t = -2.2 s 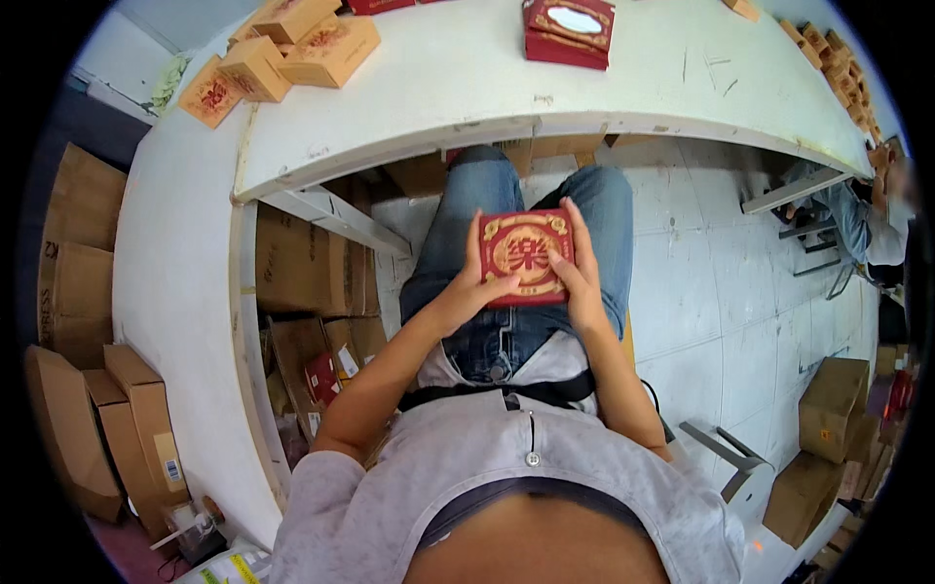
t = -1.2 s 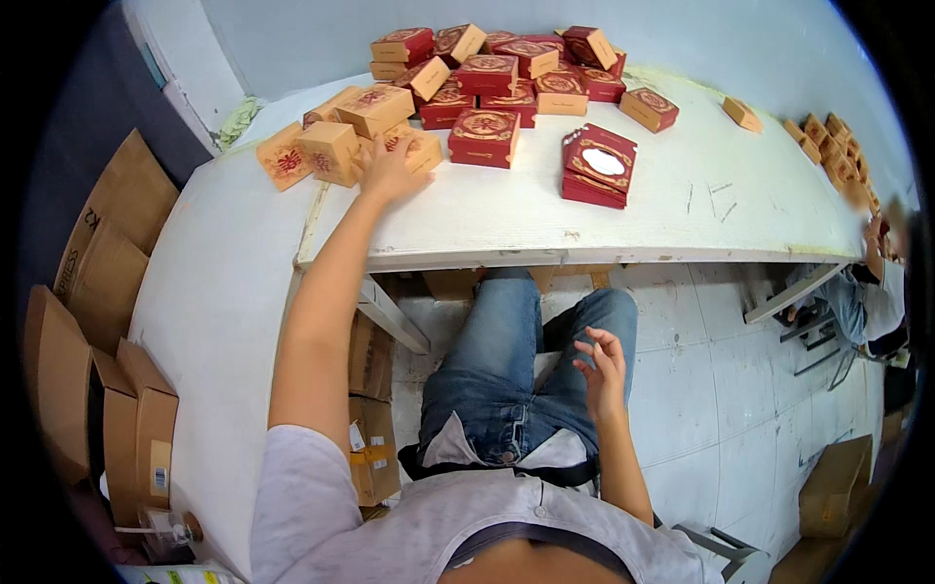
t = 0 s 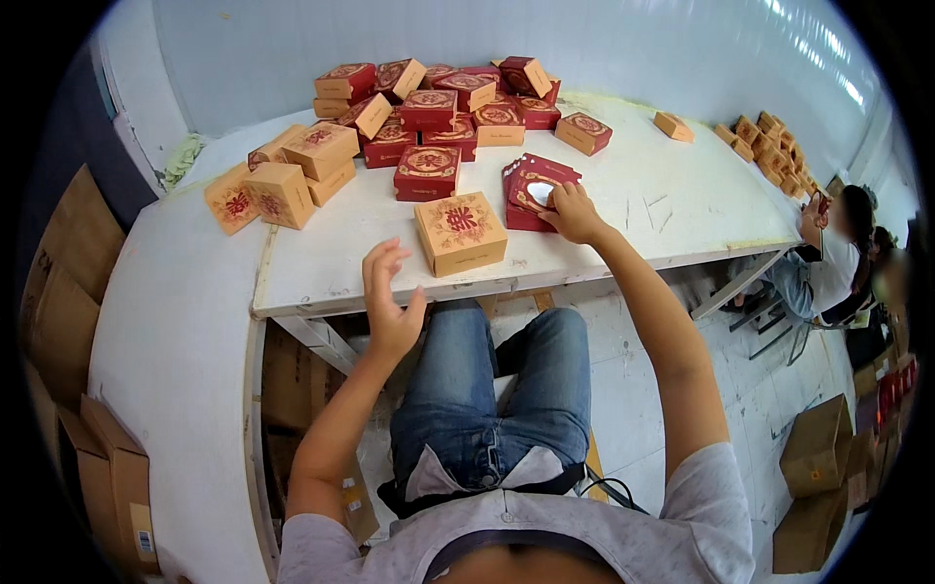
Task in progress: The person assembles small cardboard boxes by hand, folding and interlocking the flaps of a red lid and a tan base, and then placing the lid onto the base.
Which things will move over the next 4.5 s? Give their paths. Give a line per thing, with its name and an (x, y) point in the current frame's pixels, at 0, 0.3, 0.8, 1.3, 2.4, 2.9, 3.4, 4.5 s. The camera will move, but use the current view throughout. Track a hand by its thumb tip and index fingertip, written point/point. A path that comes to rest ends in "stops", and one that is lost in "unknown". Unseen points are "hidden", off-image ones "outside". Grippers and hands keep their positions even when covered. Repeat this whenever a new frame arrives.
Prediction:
red sleeve lid with window: (542, 187) (568, 187) (539, 299) (513, 358) (509, 389) (515, 378) (509, 378) (490, 396)
left hand: (416, 289)/(406, 251) (411, 313)/(400, 281) (475, 406)/(458, 282) (502, 390)/(475, 332) (473, 396)/(474, 367) (506, 405)/(472, 341) (488, 382)/(464, 339) (491, 383)/(492, 339)
right hand: (543, 218)/(551, 205) (543, 222)/(552, 201) (525, 362)/(543, 349) (514, 407)/(535, 396) (526, 403)/(529, 348) (535, 373)/(538, 364) (538, 378)/(541, 347) (549, 387)/(580, 327)

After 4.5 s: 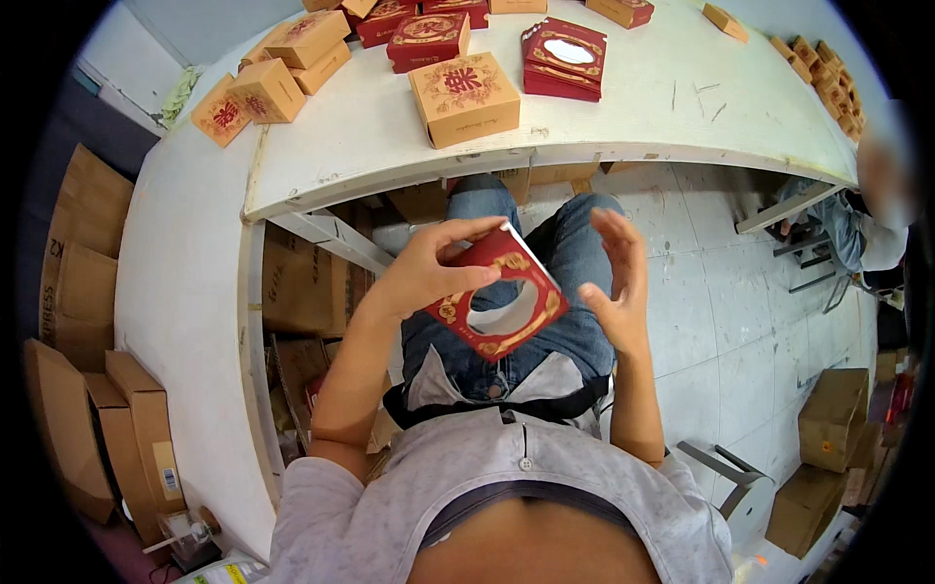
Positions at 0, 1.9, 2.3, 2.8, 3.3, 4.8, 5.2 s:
tan box with 樂 character: (463, 98) (456, 286) (453, 311) (444, 326) (443, 325) (439, 289) (443, 282)
red sleeve lid with window: (497, 293) (562, 289) (550, 301) (566, 306) (560, 311) (533, 285) (531, 282)
left hand: (498, 278)/(504, 223) (432, 312)/(476, 240) (444, 322)/(471, 252) (426, 320)/(464, 274) (430, 312)/(465, 269) (429, 248)/(429, 231) (438, 241)/(442, 239)
right hand: (571, 287)/(613, 215) (581, 302)/(583, 228) (572, 308)/(574, 230) (592, 311)/(570, 236) (587, 316)/(569, 234) (550, 285)/(543, 246) (541, 271)/(531, 259)

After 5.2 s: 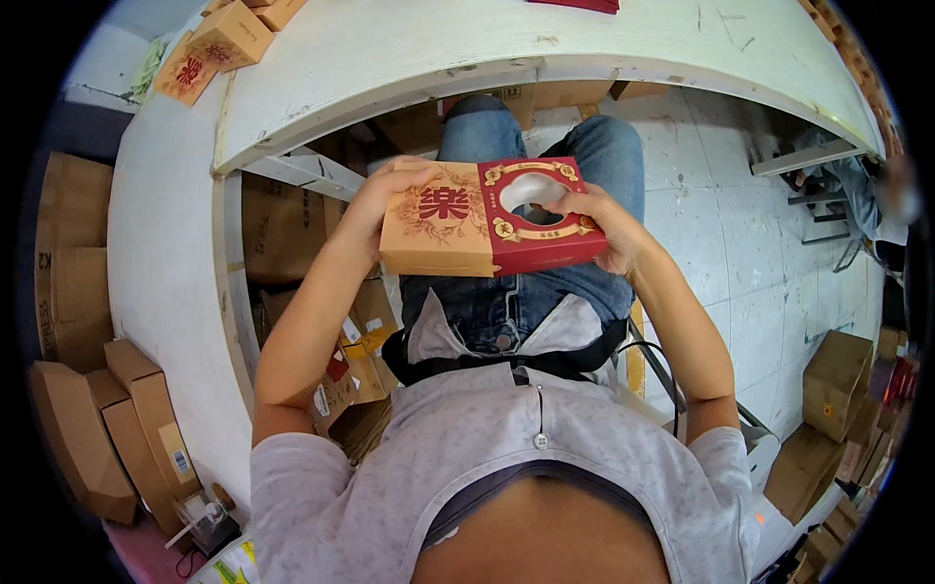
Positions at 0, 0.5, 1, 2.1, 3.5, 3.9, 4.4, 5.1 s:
tan box with 樂 character: (438, 216) (441, 210) (443, 210) (530, 252) (563, 308) (536, 242) (530, 233) (510, 185)
red sleeve lid with window: (542, 213) (546, 210) (546, 213) (547, 242) (587, 309) (554, 237) (550, 228) (524, 183)
left hand: (430, 169)/(436, 167) (435, 161)/(449, 162) (433, 157)/(443, 161) (462, 242)/(459, 198) (487, 367)/(480, 371) (501, 247)/(446, 171) (485, 238)/(442, 155) (440, 134)/(464, 142)
right hand: (554, 200)/(541, 186) (565, 188)/(546, 192) (571, 195)/(546, 192) (574, 262)/(601, 159) (671, 273)/(680, 249) (619, 222)/(618, 229) (618, 221)/(614, 238) (592, 237)/(584, 185)

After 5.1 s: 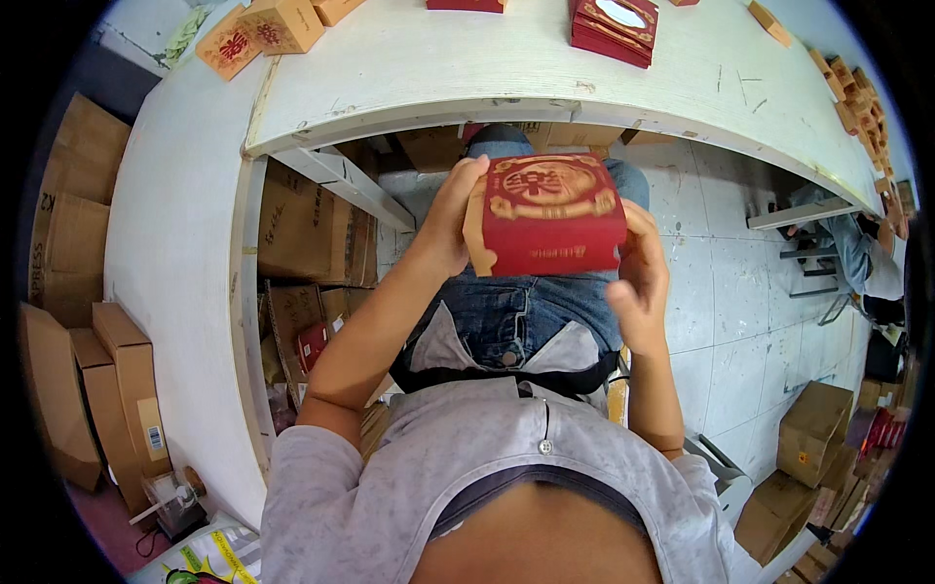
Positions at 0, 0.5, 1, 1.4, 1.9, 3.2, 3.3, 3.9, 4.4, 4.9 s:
tan box with 樂 character: (539, 213) (552, 242) (549, 254) (554, 254) (559, 250) (562, 244) (561, 244) (565, 255) (609, 252) (575, 249)
red sleeve lid with window: (552, 213) (564, 237) (562, 249) (567, 249) (573, 245) (574, 238) (573, 238) (577, 249) (621, 251) (575, 249)
left hand: (479, 156)/(497, 167) (513, 246)/(496, 169) (519, 279)/(525, 214) (522, 271)/(540, 229) (519, 264)/(526, 218) (516, 243)/(537, 227) (517, 248)/(533, 230) (518, 287)/(537, 231) (554, 315)/(560, 218) (556, 343)/(524, 195)
right hand: (610, 267)/(607, 222) (622, 224)/(615, 232) (625, 226)/(609, 231) (629, 227)/(610, 231) (630, 227)/(620, 233) (639, 229)/(635, 241) (638, 229)/(634, 241) (643, 246)/(647, 256) (719, 254)/(679, 199) (652, 316)/(618, 211)

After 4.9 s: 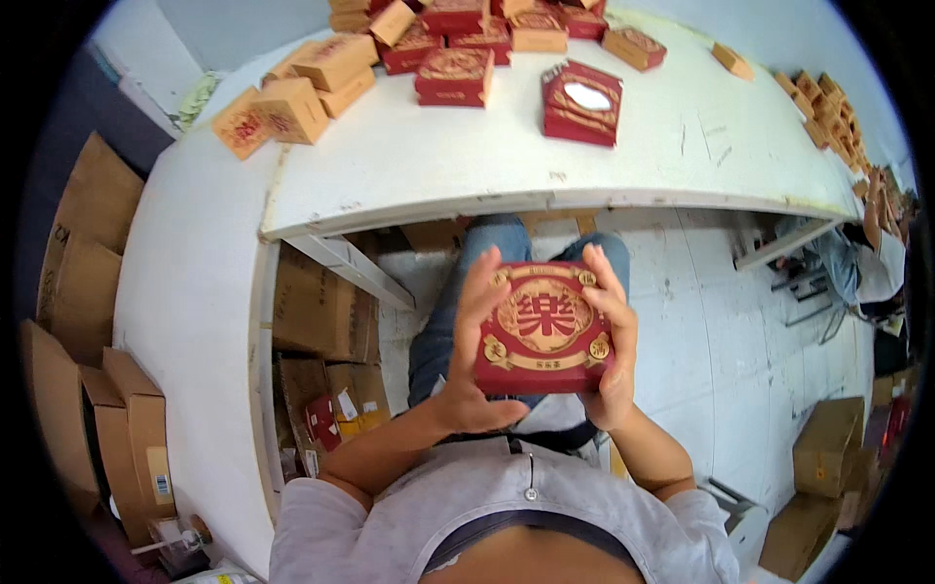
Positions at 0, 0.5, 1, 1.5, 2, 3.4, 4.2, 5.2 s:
tan box with 樂 character: (545, 326) (492, 282) hidden hidden hidden hidden hidden hidden
red sleeve lid with window: (545, 326) (492, 282) hidden hidden hidden hidden hidden hidden
tan box with 囍 character: (289, 111) (289, 111) (289, 111) (328, 126) (444, 133) (477, 127) stops
red sleeve lid with window: (583, 98) (583, 98) (583, 98) (583, 98) (585, 101) (504, 311) (520, 354) (495, 320)
left hand: (534, 403)/(502, 285) (416, 328)/(418, 266) (280, 135)/(250, 129) (349, 124)/(338, 90) (514, 154)/(508, 125) (468, 337)/(469, 294) (456, 321)/(493, 287) (475, 289)/(491, 238)
right hand: (612, 373)/(581, 290) (510, 316)/(505, 241) (552, 181)/(547, 138) (564, 182)/(559, 147) (588, 140)/(597, 118) (550, 365)/(586, 333) (545, 369)/(577, 282) (565, 325)/(604, 235)

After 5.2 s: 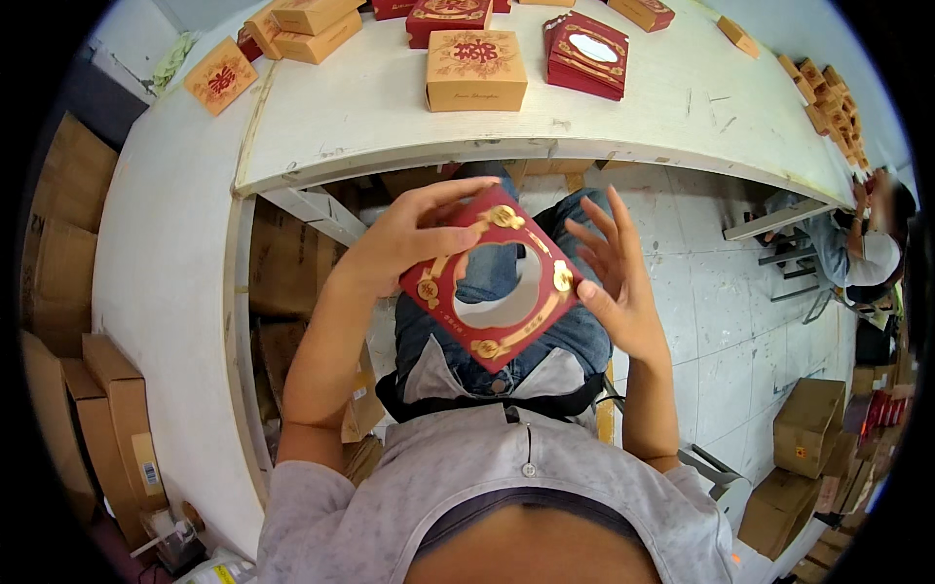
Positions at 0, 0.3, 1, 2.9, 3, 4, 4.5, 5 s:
tan box with 囍 character: (476, 69) (476, 69) (480, 66) (463, 282) stops
red sleeve lid with window: (494, 277) (505, 285) (583, 275) (602, 280) (602, 280) (577, 290) (576, 284) (568, 284)
left hand: (477, 243)/(492, 188) (527, 232)/(539, 208) (465, 110)/(465, 39) (446, 207)/(467, 189) (446, 209)/(467, 192) (453, 199)/(453, 199) (415, 186)/(439, 200) (435, 300)/(419, 229)
right hand: (575, 285)/(615, 191) (526, 297)/(541, 200) (601, 300)/(606, 223) (622, 305)/(617, 216) (622, 306)/(617, 216) (588, 316)/(605, 232) (588, 302)/(586, 250) (580, 300)/(579, 246)

